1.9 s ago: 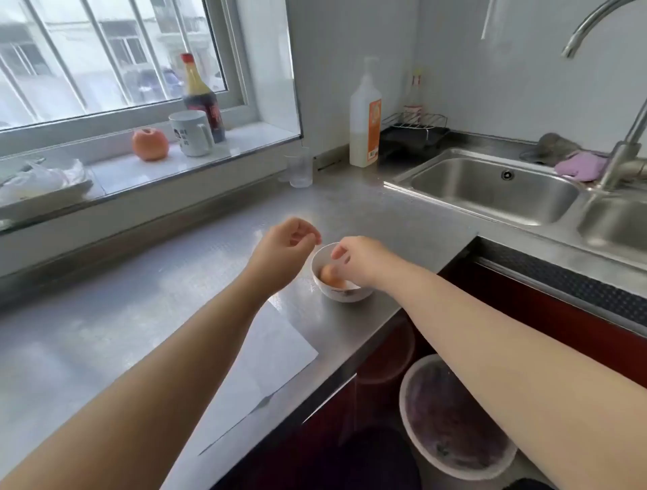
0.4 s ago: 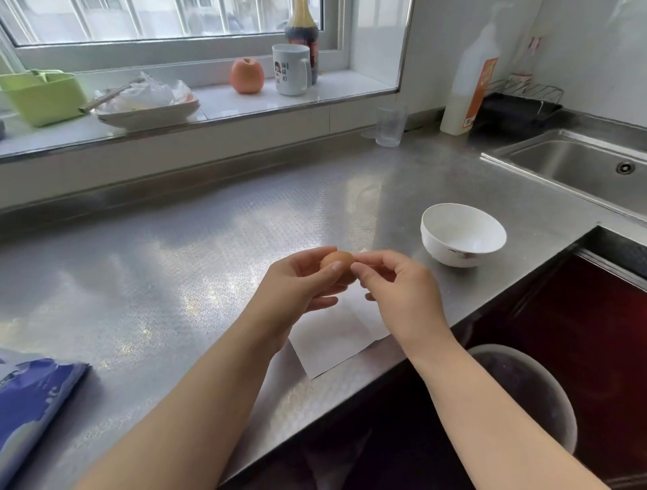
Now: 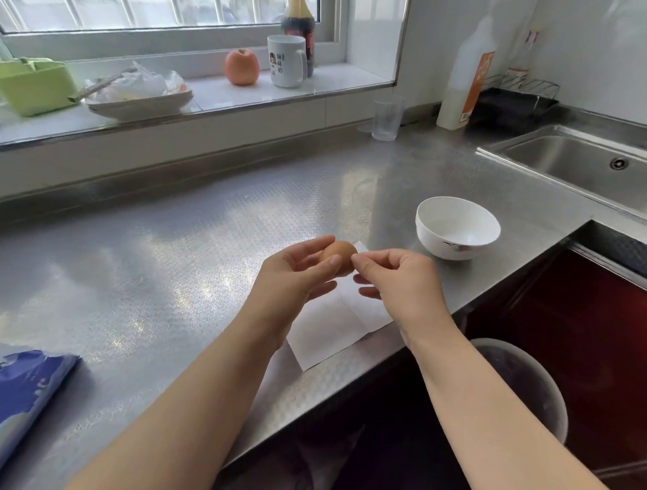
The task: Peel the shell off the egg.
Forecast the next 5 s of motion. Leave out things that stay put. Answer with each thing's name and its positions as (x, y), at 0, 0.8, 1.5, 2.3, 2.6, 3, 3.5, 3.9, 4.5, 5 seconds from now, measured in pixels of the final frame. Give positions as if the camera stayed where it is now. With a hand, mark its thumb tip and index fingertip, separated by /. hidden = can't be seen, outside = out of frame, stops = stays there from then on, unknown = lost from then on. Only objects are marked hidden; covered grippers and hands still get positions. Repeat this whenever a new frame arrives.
boiled egg: (339, 258) (331, 251) (330, 251) (340, 256) (336, 252) (327, 247) (338, 258) (340, 262) (326, 250) (334, 257)
left hand: (339, 262)/(335, 241) (329, 252)/(334, 241) (327, 261)/(329, 238) (338, 269)/(338, 241) (332, 264)/(336, 241) (322, 261)/(326, 239) (329, 268)/(341, 243) (341, 270)/(342, 243) (320, 257)/(326, 234) (333, 264)/(338, 236)
right hand: (354, 256)/(355, 260) (367, 261)/(361, 263) (365, 277)/(359, 276) (360, 247)/(360, 254) (365, 249)/(361, 254) (367, 263)/(362, 272) (347, 248)/(347, 237) (356, 252)/(350, 246) (352, 272)/(346, 269) (343, 250)/(345, 241)

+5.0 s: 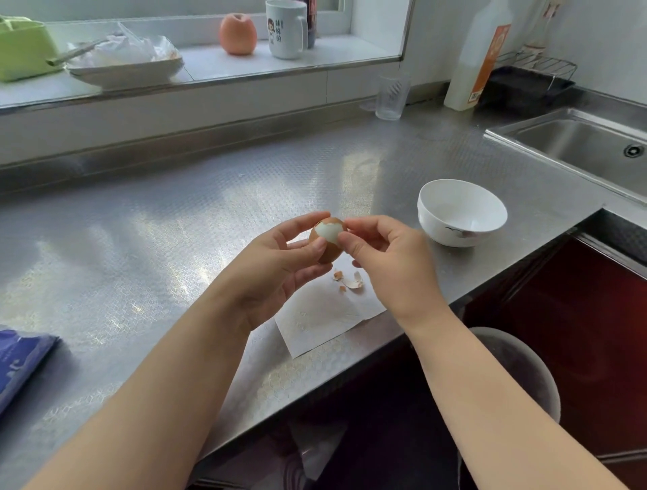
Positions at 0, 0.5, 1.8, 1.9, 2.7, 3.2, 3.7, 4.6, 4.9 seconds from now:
left hand: (327, 247)/(333, 217) (327, 246)/(329, 221) (334, 243)/(327, 213) (333, 241)/(330, 215) (335, 248)/(337, 226) (325, 242)/(330, 223) (329, 251)/(324, 221) (329, 243)/(322, 221) (325, 235)/(318, 216)
right hand: (338, 231)/(340, 223) (355, 228)/(349, 227) (343, 235)/(343, 239) (340, 240)/(343, 237) (347, 240)/(353, 244) (351, 260)/(344, 253) (354, 240)/(346, 226) (354, 231)/(353, 237) (345, 259)/(347, 244)

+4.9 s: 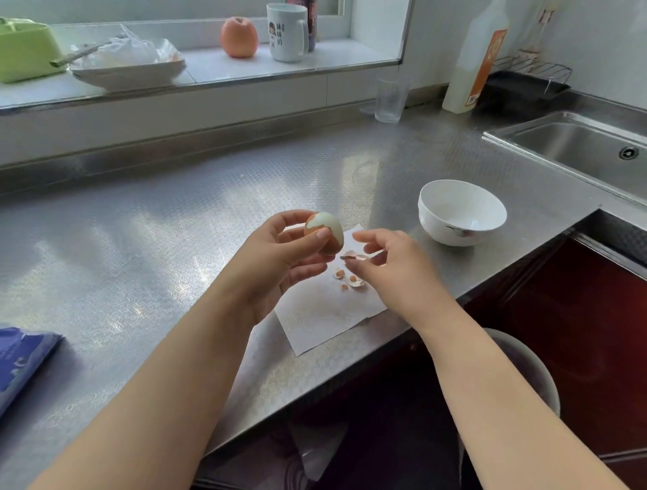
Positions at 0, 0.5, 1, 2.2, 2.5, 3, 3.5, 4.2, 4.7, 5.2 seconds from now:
boiled egg: (323, 233) (320, 233) (333, 232) (324, 227) (324, 227) (327, 233) (330, 234) (317, 220) (337, 224) (333, 249)
left hand: (329, 234)/(321, 215) (326, 233)/(320, 215) (332, 239)/(325, 212) (325, 235)/(313, 205) (338, 236)/(318, 202) (341, 244)/(325, 208) (340, 246)/(329, 209) (319, 226)/(310, 204) (319, 216)/(316, 219) (344, 252)/(348, 236)
right hand: (347, 258)/(349, 243) (351, 234)/(350, 223) (343, 236)/(346, 228) (361, 230)/(339, 209) (329, 230)/(336, 215) (336, 232)/(340, 234) (346, 222)/(346, 225) (349, 249)/(338, 242) (354, 225)/(349, 220) (350, 229)/(342, 224)

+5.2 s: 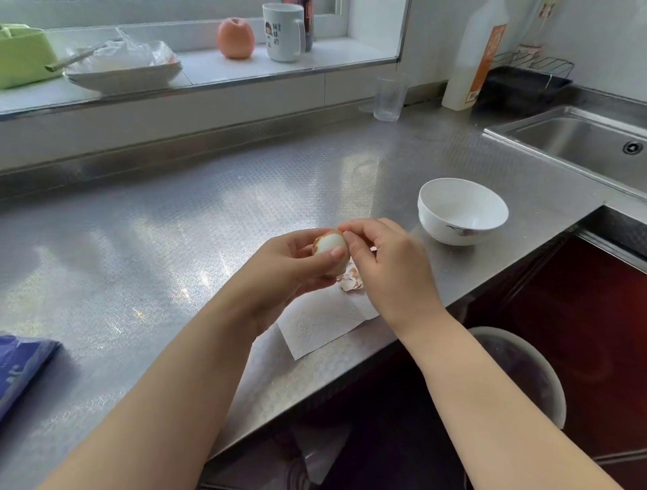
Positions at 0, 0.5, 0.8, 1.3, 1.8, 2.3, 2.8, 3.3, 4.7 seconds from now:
boiled egg: (331, 252) (318, 244) (316, 244) (320, 247) (331, 257) (314, 235) (323, 242) (327, 246) (329, 245)
left hand: (342, 254)/(346, 238) (328, 244)/(328, 228) (333, 253)/(323, 223) (338, 255)/(330, 225) (348, 269)/(340, 231) (326, 246)/(316, 220) (339, 253)/(330, 223) (335, 249)/(332, 229) (341, 243)/(339, 230)
right hand: (348, 230)/(340, 225) (356, 234)/(345, 231) (353, 257)/(342, 253) (340, 242)/(346, 227) (339, 243)/(338, 239) (356, 235)/(345, 228) (335, 239)/(330, 217) (350, 226)/(346, 228) (341, 226)/(337, 220)

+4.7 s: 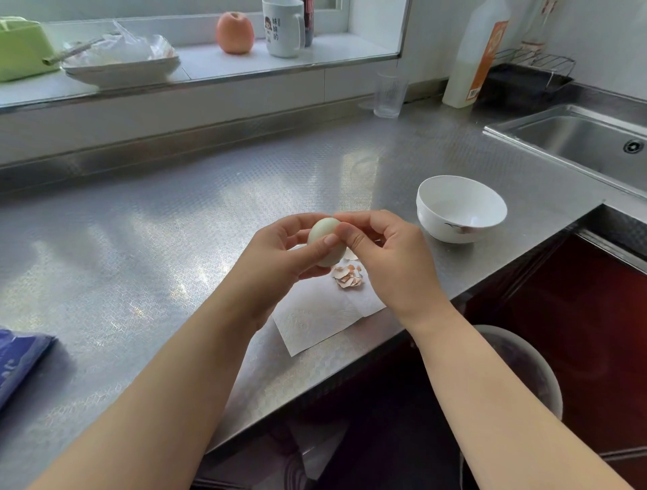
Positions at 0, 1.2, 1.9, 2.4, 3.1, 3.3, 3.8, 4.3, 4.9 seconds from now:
boiled egg: (327, 241) (312, 226) (326, 236) (326, 237) (313, 225) (313, 227) (315, 230) (321, 232) (310, 230)
left hand: (338, 239)/(337, 226) (305, 221)/(314, 207) (316, 232)/(327, 214) (330, 235)/(329, 218) (305, 219)/(313, 207) (310, 218)/(313, 206) (319, 226)/(317, 211) (325, 227)/(323, 213) (305, 225)/(311, 208)
right hand: (339, 222)/(335, 216) (340, 253)/(349, 255) (332, 225)/(335, 214) (344, 223)/(344, 222) (338, 249)/(335, 252) (338, 250)/(341, 248) (325, 230)/(331, 220) (345, 219)/(345, 224) (348, 236)/(343, 230)

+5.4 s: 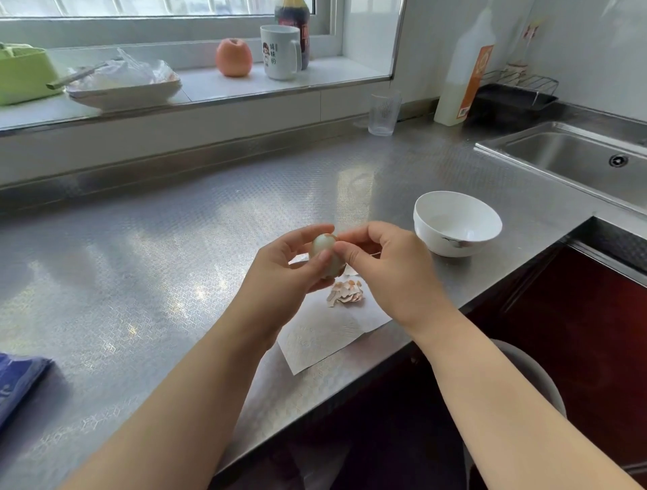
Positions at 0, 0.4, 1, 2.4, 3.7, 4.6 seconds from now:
boiled egg: (328, 255) (325, 254) (313, 242) (299, 239) (330, 255) (326, 244)
left hand: (331, 256)/(335, 232) (332, 254)/(333, 235) (319, 247)/(316, 214) (309, 241)/(304, 218) (334, 258)/(337, 234) (316, 233)/(332, 229)
right hand: (336, 242)/(335, 242) (340, 236)/(342, 240) (340, 265)/(334, 268) (346, 253)/(337, 274) (346, 236)/(344, 234) (335, 243)/(337, 225)

